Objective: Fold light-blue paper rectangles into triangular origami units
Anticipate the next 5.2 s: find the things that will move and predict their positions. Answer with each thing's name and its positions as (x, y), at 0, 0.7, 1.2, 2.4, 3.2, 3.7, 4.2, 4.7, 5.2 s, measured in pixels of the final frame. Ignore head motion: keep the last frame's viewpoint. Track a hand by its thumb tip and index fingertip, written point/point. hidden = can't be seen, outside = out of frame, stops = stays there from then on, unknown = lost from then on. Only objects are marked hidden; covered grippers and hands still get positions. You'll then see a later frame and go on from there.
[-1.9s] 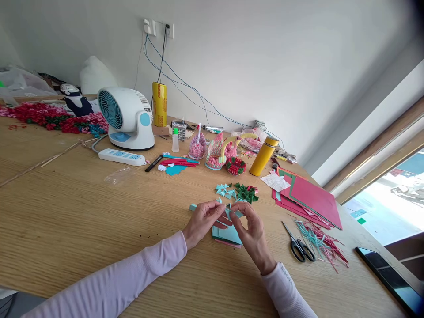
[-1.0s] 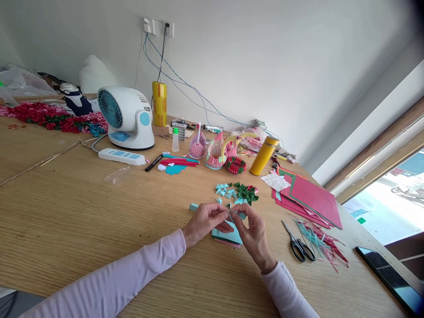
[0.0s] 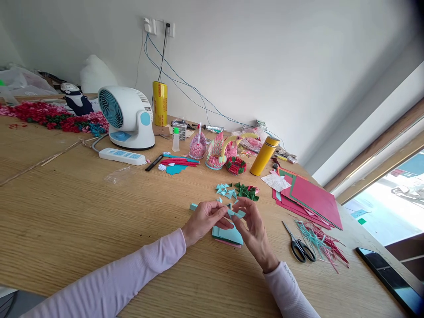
light-blue paper folded into a triangular unit: (231, 212) (230, 213) (229, 213) (231, 215) (230, 214) (230, 193) (230, 183) (232, 185) (234, 188)
left hand: (231, 208)/(231, 215) (234, 215)/(230, 215) (233, 212)/(229, 216) (232, 213)/(230, 216) (232, 213)/(229, 217) (236, 199)/(231, 193) (234, 184)/(230, 183) (233, 185)/(230, 184) (240, 190)/(233, 187)
right hand: (235, 215)/(237, 201) (233, 215)/(237, 201) (231, 215)/(236, 201) (230, 217)/(230, 214) (236, 214)/(235, 206) (235, 199)/(231, 199) (234, 185)/(234, 193) (235, 188)/(235, 187) (237, 193)/(233, 192)

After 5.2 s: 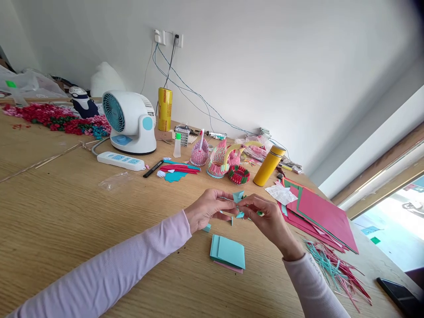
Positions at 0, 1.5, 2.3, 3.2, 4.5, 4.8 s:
left hand: (244, 206)/(236, 201) (246, 215)/(242, 200) (240, 198)/(240, 198) (245, 198)/(241, 203) stops
right hand: (241, 208)/(236, 207) (242, 207)/(243, 195) (242, 198)/(243, 198) (244, 203)/(248, 196) (243, 197)/(243, 200) (243, 198)/(243, 203)

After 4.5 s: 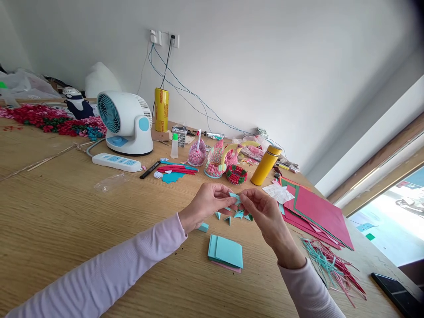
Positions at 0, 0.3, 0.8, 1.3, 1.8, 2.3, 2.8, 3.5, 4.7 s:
left hand: (244, 202)/(236, 199) (244, 199)/(240, 200) (246, 201)/(235, 197) (241, 194)/(237, 195) (243, 194)/(239, 198) (243, 202)/(237, 202) (229, 207)/(235, 204) (237, 200)/(241, 202) (240, 195)/(243, 199)
right hand: (240, 197)/(239, 199) (240, 197)/(240, 203) (240, 195)/(240, 197) (240, 195)/(239, 202) (237, 198)/(237, 206) (236, 200)/(237, 208) (235, 207)/(229, 210) (237, 200)/(233, 201) (240, 199)/(239, 192)

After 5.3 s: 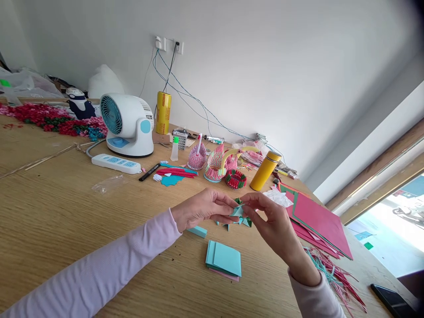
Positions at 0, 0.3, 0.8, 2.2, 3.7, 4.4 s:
light-blue paper folded into a triangular unit: (238, 210) (237, 206) (238, 205) (239, 201) (237, 202) (235, 203)
left hand: (242, 213)/(240, 208) (245, 210)/(239, 207) (235, 207)/(237, 207) (239, 196)/(240, 201) (240, 198)/(237, 202) (243, 200)/(238, 206)
right hand: (246, 207)/(241, 202) (241, 205)/(240, 203) (239, 208)/(238, 205) (245, 200)/(238, 192) (243, 202)/(235, 195) (242, 204)/(234, 199)

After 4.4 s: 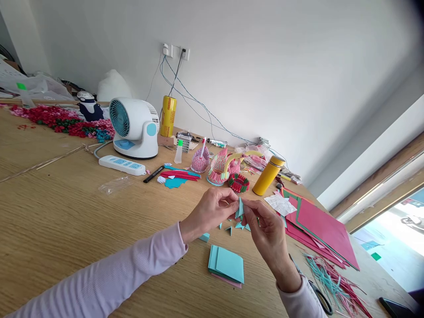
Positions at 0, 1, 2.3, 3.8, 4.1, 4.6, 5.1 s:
light-blue paper folded into a triangular unit: (240, 208) (243, 208) (244, 206) (250, 205) (253, 209) stops
left hand: (248, 205)/(242, 211) (249, 205)/(245, 212) (252, 210)/(245, 212) (256, 212)/(252, 211) (254, 213)/(253, 213) (253, 214)/(251, 216) (253, 213)/(249, 219)
right hand: (246, 210)/(239, 204) (246, 207)/(240, 202) (247, 209)/(242, 201) (253, 211)/(254, 216) (260, 216)/(258, 220) stops

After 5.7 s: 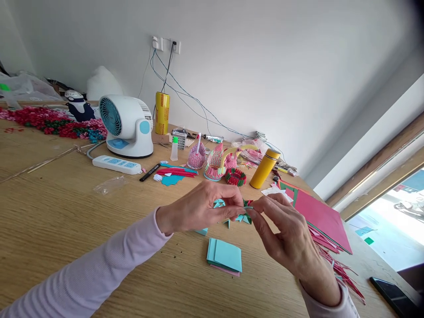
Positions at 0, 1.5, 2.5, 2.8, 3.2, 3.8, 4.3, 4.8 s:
light-blue paper rectangle: (201, 231) (228, 222) (218, 225) (219, 226) (221, 231) (211, 221) (216, 231) (215, 232)
left hand: (248, 214)/(241, 219) (227, 227)/(224, 230) (217, 227)/(215, 227) (216, 226)/(213, 228) (212, 218)/(212, 219) (215, 224)/(217, 212) (223, 242)/(223, 230) (222, 243)/(223, 229)
right hand: (253, 213)/(253, 221) (228, 225)/(228, 236) (230, 231)/(228, 239) (231, 231)/(232, 243) (232, 233)/(242, 248) (221, 243)/(214, 238) (225, 240)/(221, 224) (219, 240)/(215, 233)

